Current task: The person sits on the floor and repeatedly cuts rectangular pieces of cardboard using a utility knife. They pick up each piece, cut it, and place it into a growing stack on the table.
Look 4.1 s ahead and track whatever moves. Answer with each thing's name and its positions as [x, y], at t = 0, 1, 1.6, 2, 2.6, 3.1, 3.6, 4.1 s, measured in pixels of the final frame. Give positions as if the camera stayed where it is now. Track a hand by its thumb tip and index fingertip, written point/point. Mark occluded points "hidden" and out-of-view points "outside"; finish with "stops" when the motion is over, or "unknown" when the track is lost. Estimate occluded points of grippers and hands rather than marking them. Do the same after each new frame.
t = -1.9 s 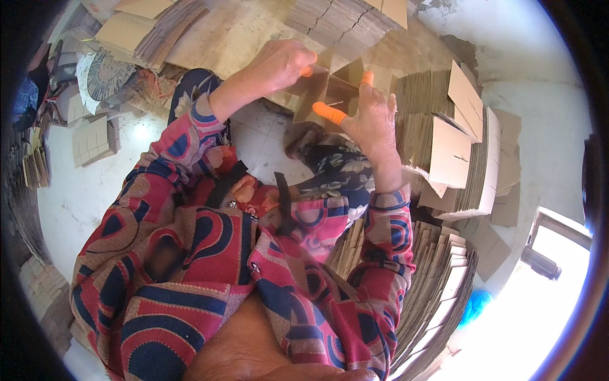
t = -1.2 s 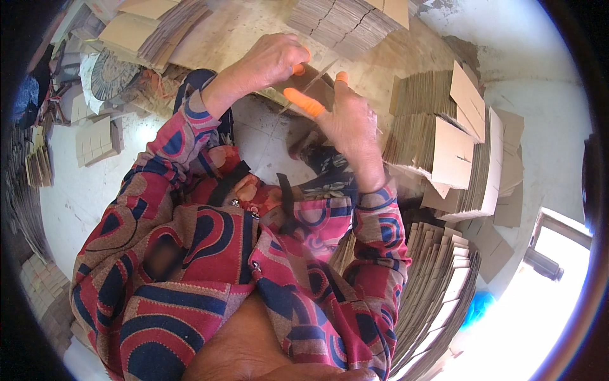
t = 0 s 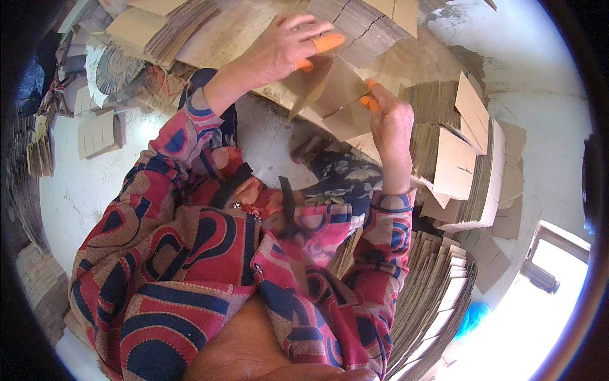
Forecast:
interlocked cardboard divider: [328, 93] [329, 84] [144, 9] stops
cardboard piece with one slot: [455, 164] [455, 164] [455, 164] [455, 164] [452, 164] [489, 158] [377, 111] [376, 73]
left hand: [308, 52]/[335, 39] [327, 72]/[324, 70] [159, 11]/outside [173, 17]/[168, 13] [233, 95]/[233, 80] [236, 91]/[232, 76] [240, 85]/[230, 76] [239, 86]/[229, 77]
right hand: [373, 107]/[366, 88] [375, 148]/[397, 145] [361, 161]/[377, 161] [408, 178]/[418, 176] [428, 169]/[443, 173] [476, 183]/[504, 185] [395, 132]/[426, 124] [414, 118]/[422, 108]

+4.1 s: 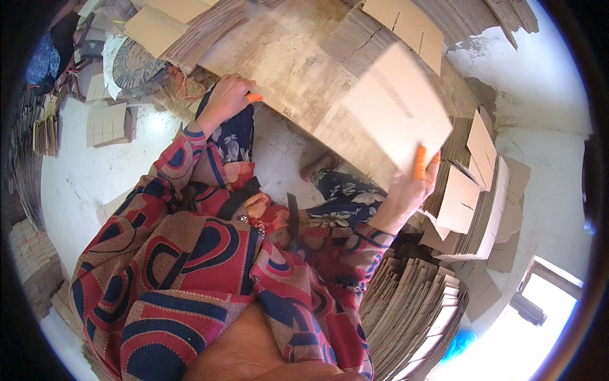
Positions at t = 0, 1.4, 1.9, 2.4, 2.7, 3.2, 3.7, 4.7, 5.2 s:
cardboard piece with one slot: [397, 107] [347, 118] [326, 123] [330, 121] [326, 115] [331, 119] [329, 112] [352, 114] [362, 123]
left hand: [259, 99]/[250, 88] [261, 99]/[251, 92] [263, 102]/[254, 95] [268, 101]/[260, 94] [268, 93]/[259, 59] unknown
right hand: [427, 155]/[435, 145] [368, 148]/[365, 145] [358, 146]/[353, 147] [363, 142]/[353, 140] [361, 135]/[351, 135] [360, 141]/[352, 137] [356, 131]/[353, 132] [387, 143]/[387, 133] [382, 153]/[384, 141]

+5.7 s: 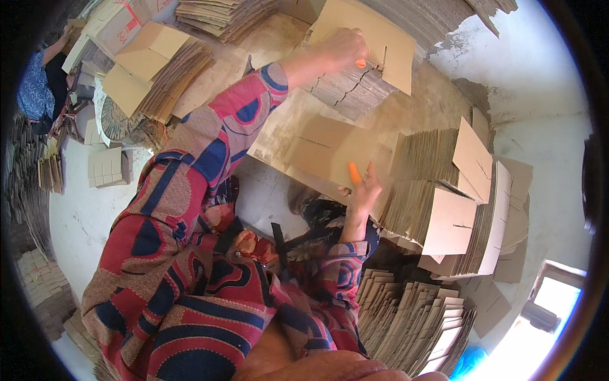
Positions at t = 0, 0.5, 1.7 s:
cardboard piece with one slot: [333, 150] [383, 156] [396, 141]
long cardboard piece with two slots: [369, 43] [378, 61] [333, 133]
left hand: [357, 59]/[355, 53] [345, 88]/[349, 81] [317, 132]/[318, 125]
right hand: [356, 167]/[359, 162] [388, 180]/[417, 178] [435, 158]/[465, 137]

